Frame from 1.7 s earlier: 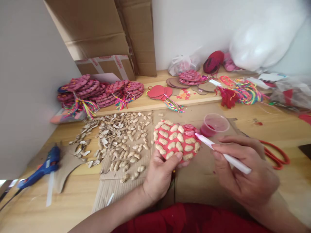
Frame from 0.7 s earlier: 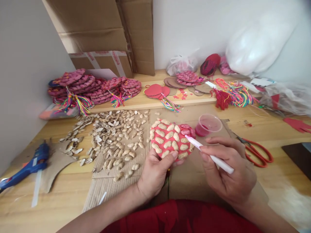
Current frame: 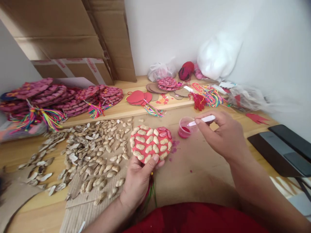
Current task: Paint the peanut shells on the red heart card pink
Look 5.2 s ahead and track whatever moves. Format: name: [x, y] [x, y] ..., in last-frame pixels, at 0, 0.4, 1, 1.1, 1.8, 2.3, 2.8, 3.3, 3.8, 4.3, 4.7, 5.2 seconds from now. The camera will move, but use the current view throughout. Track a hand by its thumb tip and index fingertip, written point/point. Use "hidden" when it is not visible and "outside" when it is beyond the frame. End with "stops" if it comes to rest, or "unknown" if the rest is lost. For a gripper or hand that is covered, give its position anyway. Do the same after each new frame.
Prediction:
red heart card with peanut shells: [151, 143] [152, 143] [152, 143] [152, 143] [155, 144] [156, 144] [156, 145] [155, 144] [155, 144] [156, 144] stops
white marker pen with pink tip: [201, 120] [197, 126] [194, 125] [194, 126] [207, 129] [191, 137] [190, 138] [192, 136] [193, 134] [197, 135] [195, 137] [200, 135]
left hand: [158, 153]/[150, 142] [159, 152]/[151, 141] [159, 153]/[149, 140] [159, 153]/[150, 140] [161, 154]/[155, 143] [162, 156]/[158, 144] [162, 157]/[157, 145] [161, 156]/[156, 144] [161, 156]/[154, 143] [163, 158]/[158, 148] [163, 158]/[160, 150] [164, 159]/[162, 149]
right hand: [199, 120]/[198, 120] [192, 124]/[195, 126] [189, 123]/[195, 125] [189, 123]/[194, 125] [201, 128]/[201, 126] [186, 138]/[185, 135] [183, 139]/[183, 135] [186, 138]/[186, 134] [188, 136]/[187, 132] [191, 136]/[190, 131] [190, 138]/[189, 135] [194, 136]/[192, 133]

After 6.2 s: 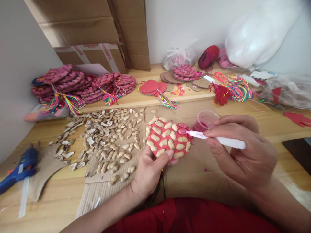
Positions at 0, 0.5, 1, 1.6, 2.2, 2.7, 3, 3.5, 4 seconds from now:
white marker pen with pink tip: [216, 138] [214, 137] [215, 138] [204, 145] [205, 143] [223, 136] [219, 136] [214, 138] [213, 140]
left hand: [172, 151]/[167, 139] [171, 147]/[163, 134] [172, 149]/[165, 136] [175, 150]/[170, 140] [175, 151]/[170, 140] [171, 147]/[162, 132] [172, 147]/[165, 135] [172, 146]/[166, 136] [171, 147]/[165, 137]
right hand: [206, 140]/[207, 137] [207, 137]/[208, 135] [205, 137]/[206, 136] [196, 147]/[195, 142] [199, 144]/[198, 139] [215, 135]/[215, 132] [211, 136]/[211, 132] [207, 139]/[206, 137] [205, 139]/[206, 136]

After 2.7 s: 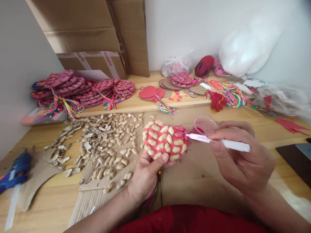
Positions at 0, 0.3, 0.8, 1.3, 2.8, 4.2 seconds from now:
red heart card with peanut shells: [165, 140] [165, 141] [165, 141] [165, 141] [169, 143] [173, 144]
white marker pen with pink tip: [218, 142] [214, 142] [209, 144] [208, 145] [210, 128] [213, 140]
left hand: [168, 152]/[160, 137] [169, 153]/[162, 140] [169, 152]/[163, 141] [168, 152]/[163, 142] [171, 155]/[167, 144] [174, 158]/[172, 148]
right hand: [210, 141]/[210, 138] [206, 142]/[206, 138] [202, 144]/[202, 142] [201, 145]/[201, 142] [204, 126]/[205, 126] [206, 142]/[206, 136]

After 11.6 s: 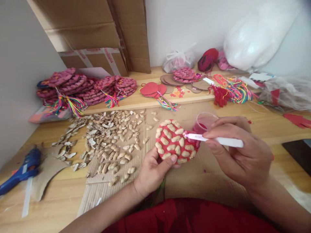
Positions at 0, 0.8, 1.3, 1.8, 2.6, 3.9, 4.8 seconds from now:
white marker pen with pink tip: [214, 139] [213, 140] [211, 141] [209, 143] [206, 143] stops
right hand: [207, 140]/[206, 137] [206, 141]/[205, 138] [205, 141]/[204, 140] [202, 144]/[201, 140] [198, 143]/[199, 138] [197, 146]/[198, 143] [199, 145]/[198, 142]

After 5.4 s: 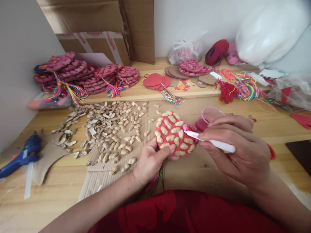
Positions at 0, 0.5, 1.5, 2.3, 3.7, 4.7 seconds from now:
white marker pen with pink tip: [210, 140] [211, 141] [215, 138] [208, 140] [213, 137] [224, 131]
right hand: [201, 141]/[202, 137] [201, 142]/[202, 139] [203, 139]/[205, 135] [200, 142]/[200, 138] [207, 138]/[206, 134] [216, 133]/[217, 129]

